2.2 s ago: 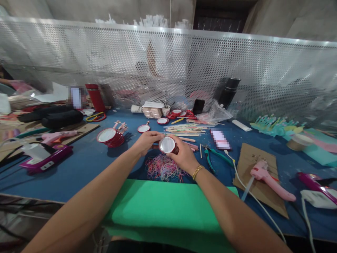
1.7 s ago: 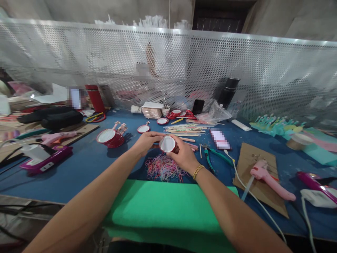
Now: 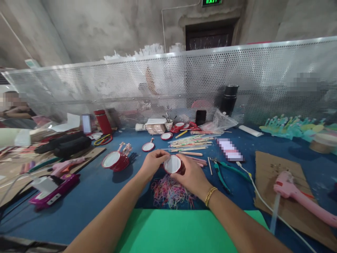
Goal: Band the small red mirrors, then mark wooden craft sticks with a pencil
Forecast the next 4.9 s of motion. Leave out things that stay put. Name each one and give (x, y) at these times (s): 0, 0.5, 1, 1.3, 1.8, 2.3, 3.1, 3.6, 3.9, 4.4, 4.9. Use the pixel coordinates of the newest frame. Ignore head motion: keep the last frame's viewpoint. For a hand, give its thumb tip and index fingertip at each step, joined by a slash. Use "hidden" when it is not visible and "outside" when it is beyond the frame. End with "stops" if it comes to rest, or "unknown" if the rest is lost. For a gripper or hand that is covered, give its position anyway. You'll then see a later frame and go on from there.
small round red mirror: (173, 164) (172, 165) (176, 161) (178, 160) (179, 159) (180, 158) (181, 153) stops
left hand: (173, 156)/(169, 157) (173, 157)/(170, 157) (176, 163)/(173, 154) (176, 162)/(173, 162) (176, 165)/(173, 163) (174, 162)/(171, 162) (175, 160)/(173, 159) stops
right hand: (173, 176)/(175, 155) (172, 175)/(176, 157) (175, 171)/(178, 154) (177, 169)/(180, 153) (176, 169)/(180, 151) (175, 168)/(180, 153) (178, 160)/(185, 148) stops

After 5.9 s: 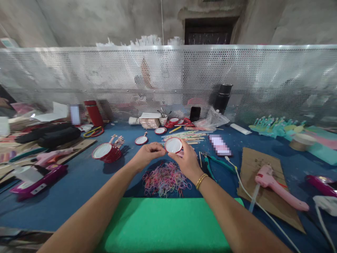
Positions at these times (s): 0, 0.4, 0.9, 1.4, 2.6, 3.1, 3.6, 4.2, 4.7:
small round red mirror: (174, 145) (171, 146) (167, 148) (166, 149) (164, 153) (164, 154) (162, 148) (154, 154) (153, 155)
left hand: (166, 153)/(165, 154) (163, 143)/(164, 147) (166, 148)/(166, 144) (167, 149)/(167, 143) (168, 150)/(165, 148) (166, 147)/(163, 149) (166, 157)/(163, 141) (158, 160)/(152, 145) (154, 161)/(157, 148)
right hand: (170, 153)/(177, 140) (168, 154)/(174, 138) (170, 158)/(172, 139) (171, 157)/(171, 141) (169, 160)/(167, 144) (169, 163)/(167, 146) (173, 158)/(173, 143) (175, 154)/(175, 147) (184, 151)/(181, 146)

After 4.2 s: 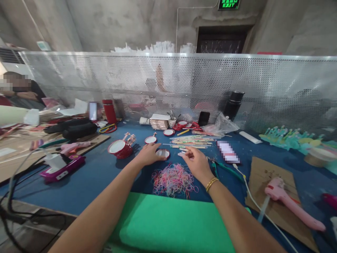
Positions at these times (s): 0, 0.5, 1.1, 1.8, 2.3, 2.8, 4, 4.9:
left hand: (166, 159)/(161, 144) (162, 160)/(165, 148) (163, 160)/(165, 147) (163, 160)/(163, 146) (162, 141)/(159, 150) (166, 143)/(163, 153) (177, 143)/(181, 142) (190, 141)/(192, 141)
right hand: (184, 155)/(184, 148) (192, 154)/(189, 148) (190, 155)/(187, 151) (189, 156)/(186, 152) (187, 156)/(185, 154) (187, 156)/(185, 154) (185, 160)/(185, 157) (182, 160)/(181, 157)

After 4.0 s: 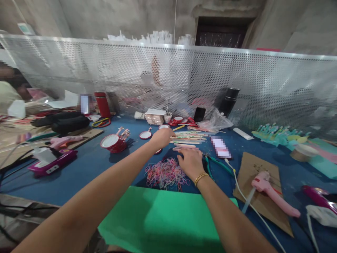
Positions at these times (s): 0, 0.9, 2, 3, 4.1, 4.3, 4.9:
left hand: (171, 139)/(175, 137) (184, 137)/(187, 137) (162, 160)/(167, 162) (171, 161)/(177, 154) (172, 142)/(172, 141) (170, 140)/(172, 139) (175, 137)/(175, 136)
right hand: (178, 156)/(178, 153) (175, 155)/(174, 152) (179, 153)/(178, 152) (172, 153)/(170, 144) (174, 152)/(173, 147) stops

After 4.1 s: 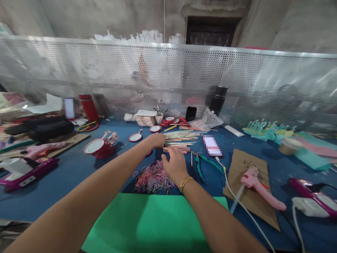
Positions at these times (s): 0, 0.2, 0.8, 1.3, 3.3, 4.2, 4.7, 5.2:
left hand: (163, 144)/(163, 142) (161, 142)/(164, 140) (167, 138)/(167, 137) (167, 141)/(172, 138) (145, 119)/(148, 116) (143, 116)/(144, 117) (141, 115)/(143, 114) (141, 108)/(142, 111)
right hand: (164, 155)/(163, 149) (164, 155)/(162, 149) (163, 156)/(162, 150) (162, 156)/(161, 151) (160, 159)/(159, 154) (159, 160)/(158, 156) (158, 160)/(158, 158) (165, 150)/(166, 146)

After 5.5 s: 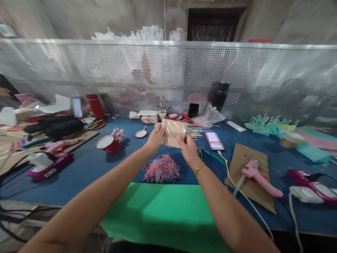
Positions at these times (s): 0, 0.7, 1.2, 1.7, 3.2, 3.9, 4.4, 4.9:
wrapped pack of wooden craft sticks: (173, 133) (174, 134) (179, 137) (182, 139) (184, 137) (181, 140) (181, 141) (183, 142)
left hand: (166, 126)/(168, 127) (172, 132)/(172, 141) (165, 133)/(161, 141) (175, 135)/(169, 140) (161, 127)/(158, 129) (170, 136)/(167, 142) (172, 136)/(172, 137) (170, 143)/(170, 140)
right hand: (178, 137)/(178, 133) (176, 138)/(175, 137) (191, 130)/(189, 132) (192, 131)/(192, 135) (193, 133)/(189, 133) (194, 131)/(193, 130) (196, 129)/(191, 134) unknown

